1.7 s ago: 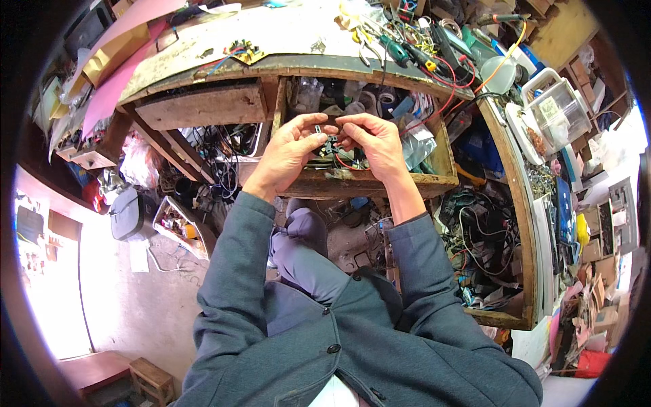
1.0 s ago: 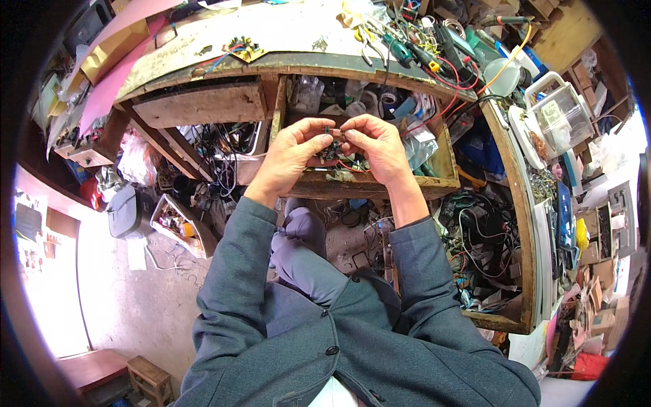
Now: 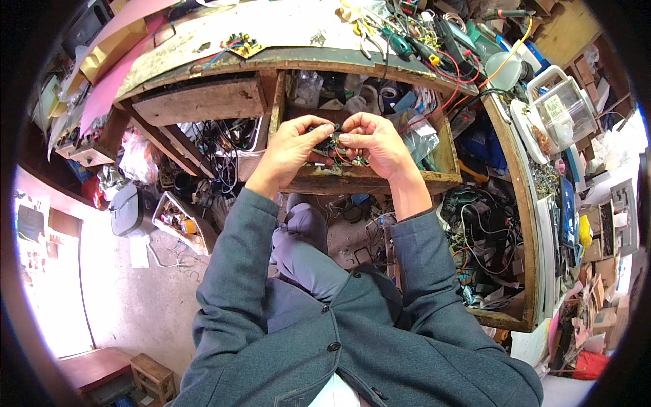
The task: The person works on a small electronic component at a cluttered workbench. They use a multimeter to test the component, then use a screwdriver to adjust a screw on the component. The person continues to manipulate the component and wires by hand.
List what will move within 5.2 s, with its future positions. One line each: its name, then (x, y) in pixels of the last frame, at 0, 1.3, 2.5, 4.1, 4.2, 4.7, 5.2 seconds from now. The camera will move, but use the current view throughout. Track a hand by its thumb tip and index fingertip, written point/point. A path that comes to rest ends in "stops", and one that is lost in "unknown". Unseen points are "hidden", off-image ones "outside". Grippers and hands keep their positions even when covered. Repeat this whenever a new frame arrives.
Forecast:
small black electronic component: (334, 136) (322, 146) (330, 144) (329, 131) stops
left hand: (329, 126)/(334, 127) (328, 121)/(329, 139) (329, 128)/(333, 134) (324, 125)/(328, 119) stops
right hand: (343, 137)/(344, 128) (344, 129)/(346, 119) (342, 134)/(343, 134) (347, 126)/(346, 128) stops

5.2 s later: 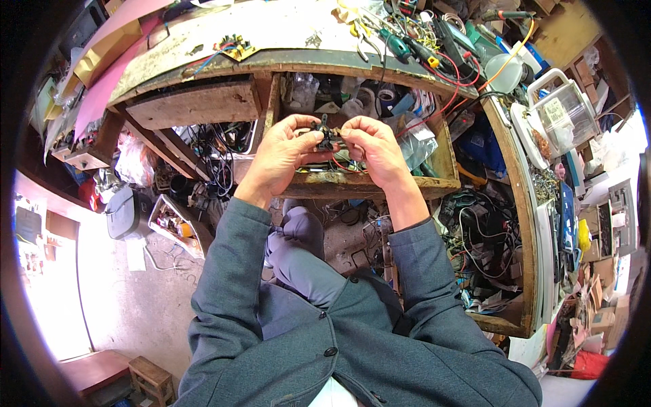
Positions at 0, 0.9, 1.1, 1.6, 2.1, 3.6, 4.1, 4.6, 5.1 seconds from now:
right hand: (345, 131)/(343, 134) (343, 132)/(342, 136) (342, 133)/(341, 137) (339, 135)/(339, 137) (335, 137)/(335, 141) (337, 141)/(336, 147) (357, 74)/(359, 73) (343, 34)/(345, 32) (341, 25)/(343, 23)

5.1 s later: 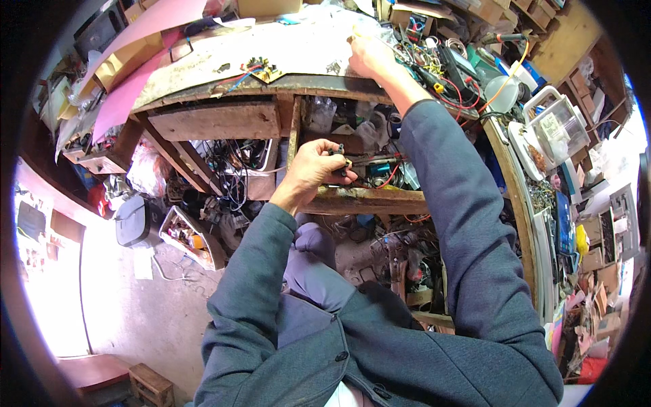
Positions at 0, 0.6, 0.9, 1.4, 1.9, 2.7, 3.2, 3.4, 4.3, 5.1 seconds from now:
right hand: (354, 52)/(355, 51) (356, 154)/(357, 151) (355, 159)/(355, 154) (356, 165)/(354, 152) (356, 165)/(355, 151) (356, 156)/(357, 153) (358, 157)/(357, 156) (357, 155)/(357, 154) (353, 158)/(355, 153) (345, 156)/(348, 158)

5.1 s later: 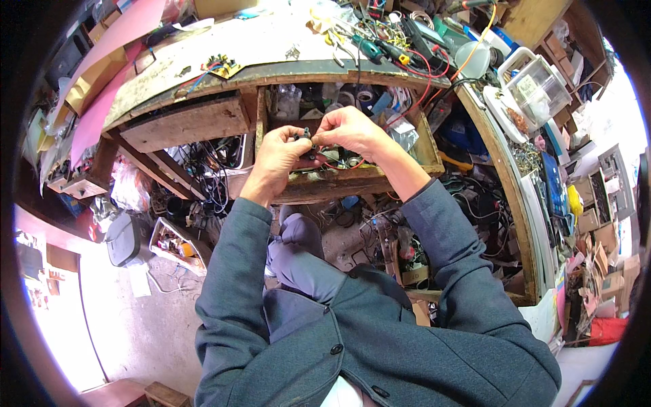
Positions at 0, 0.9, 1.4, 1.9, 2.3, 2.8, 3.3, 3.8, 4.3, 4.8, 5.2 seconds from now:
small black electronic component: (307, 140) (305, 142) (298, 146) (295, 146) (294, 145) (296, 143) (303, 141) (304, 142) stops
small thin screwdriver: hidden hidden hidden hidden hidden hidden (329, 128) (354, 109) (339, 124) (335, 125) (328, 129)
left hand: (310, 140)/(310, 136) (307, 138)/(307, 133) (304, 142)/(300, 139) (302, 142)/(297, 140) (301, 140)/(295, 139) (299, 139)/(296, 136) (306, 137)/(303, 132) (309, 139)/(307, 133) (311, 141)/(311, 138) stops
right hand: (315, 140)/(319, 142) (327, 135)/(329, 136) (330, 137)/(331, 137) (345, 175)/(341, 177) (349, 172)/(349, 174) (322, 184)/(322, 175) (333, 141)/(329, 134) (346, 110)/(348, 105) (328, 132)/(331, 122) (324, 133)/(329, 124) (320, 137)/(323, 129)

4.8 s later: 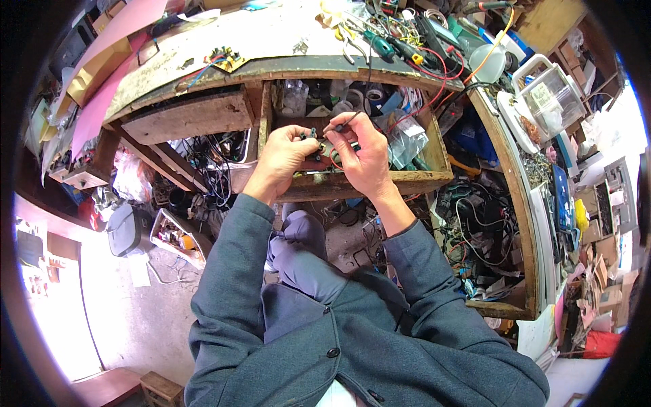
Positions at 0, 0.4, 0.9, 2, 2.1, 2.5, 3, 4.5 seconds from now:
small black electronic component: (313, 141) (315, 141) (313, 143) (312, 144) (312, 143) (312, 140) (311, 137) (303, 131)
small thin screwdriver: (343, 126) (335, 129) (328, 122) (331, 122) (332, 121) (329, 120) (328, 121) (325, 135)
left hand: (318, 141)/(316, 136) (320, 142)/(319, 138) (319, 137)/(319, 138) (320, 140)/(321, 139) (320, 139)/(321, 138) (321, 138)/(323, 137) (318, 138)/(319, 135) (311, 133)/(306, 119)
right hand: (331, 134)/(336, 124) (326, 137)/(330, 129) (317, 132)/(324, 114) (319, 131)/(325, 131) (319, 131)/(322, 129) (320, 130)/(320, 126) (319, 130)/(316, 125) (336, 143)/(341, 137)

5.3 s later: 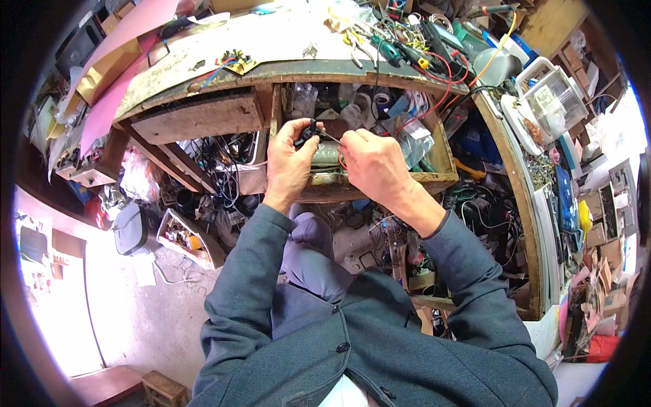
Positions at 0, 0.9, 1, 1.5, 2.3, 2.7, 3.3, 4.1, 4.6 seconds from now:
small black electronic component: (310, 132) (308, 132) (309, 131) (308, 132) (307, 130) (308, 128) (309, 126) (322, 134) (325, 133)
small thin screwdriver: (335, 139) (333, 138) (333, 138) (333, 136) (334, 136) (334, 136) (363, 145) hidden hidden
multimeter probes with red and black leads: hidden hidden hidden hidden hidden hidden (354, 150) (376, 127) (348, 122)
right hand: (347, 151)/(351, 148) (339, 142)/(346, 141) (339, 141)/(347, 141) (340, 136)/(346, 138) (340, 133)/(348, 137) (340, 132)/(348, 135) (359, 149)/(365, 146) (363, 127)/(364, 122) (342, 130)/(343, 128)

